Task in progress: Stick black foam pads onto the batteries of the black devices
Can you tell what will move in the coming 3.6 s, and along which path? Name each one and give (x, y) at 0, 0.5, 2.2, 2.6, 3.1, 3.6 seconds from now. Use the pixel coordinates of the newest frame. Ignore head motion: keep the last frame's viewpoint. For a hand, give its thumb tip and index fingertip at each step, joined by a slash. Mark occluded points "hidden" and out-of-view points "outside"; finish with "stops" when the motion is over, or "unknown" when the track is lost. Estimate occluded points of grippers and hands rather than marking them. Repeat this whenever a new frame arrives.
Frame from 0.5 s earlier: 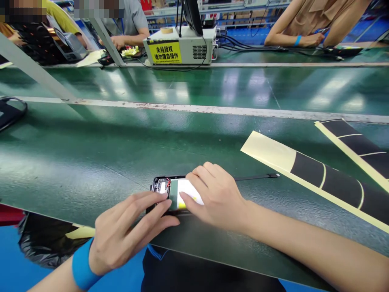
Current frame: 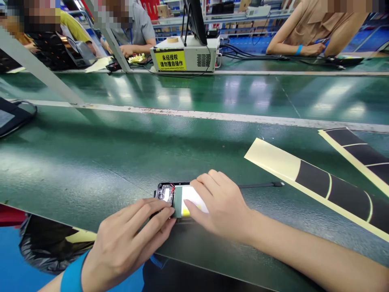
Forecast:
black device with white battery: (189, 201) (187, 202) (195, 199) (197, 199) (189, 203) (185, 208)
left hand: (166, 218)/(173, 212) (175, 213)/(188, 185) (170, 211)/(189, 202) (179, 223)/(192, 199) (172, 213)/(175, 184) (157, 204)/(160, 191)
right hand: (186, 199)/(193, 194) (189, 199)/(191, 192) (212, 222)/(213, 179) (215, 218)/(212, 185) (204, 228)/(187, 198) (194, 219)/(194, 194)

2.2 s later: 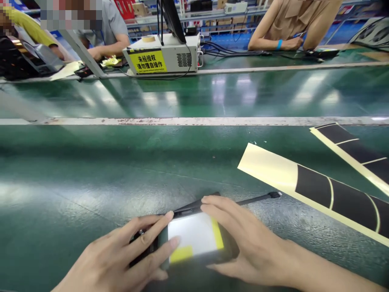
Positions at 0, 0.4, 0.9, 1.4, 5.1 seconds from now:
black device with white battery: (185, 238) (183, 247) (161, 270) (138, 287) (223, 71)
left hand: (155, 260)/(178, 244) (168, 279)/(181, 241) (158, 263)/(158, 224) (136, 257)/(140, 236) unknown
right hand: (210, 264)/(204, 212) (213, 259)/(204, 219) (201, 272)/(175, 242) (185, 274)/(183, 234) (222, 75)/(218, 85)

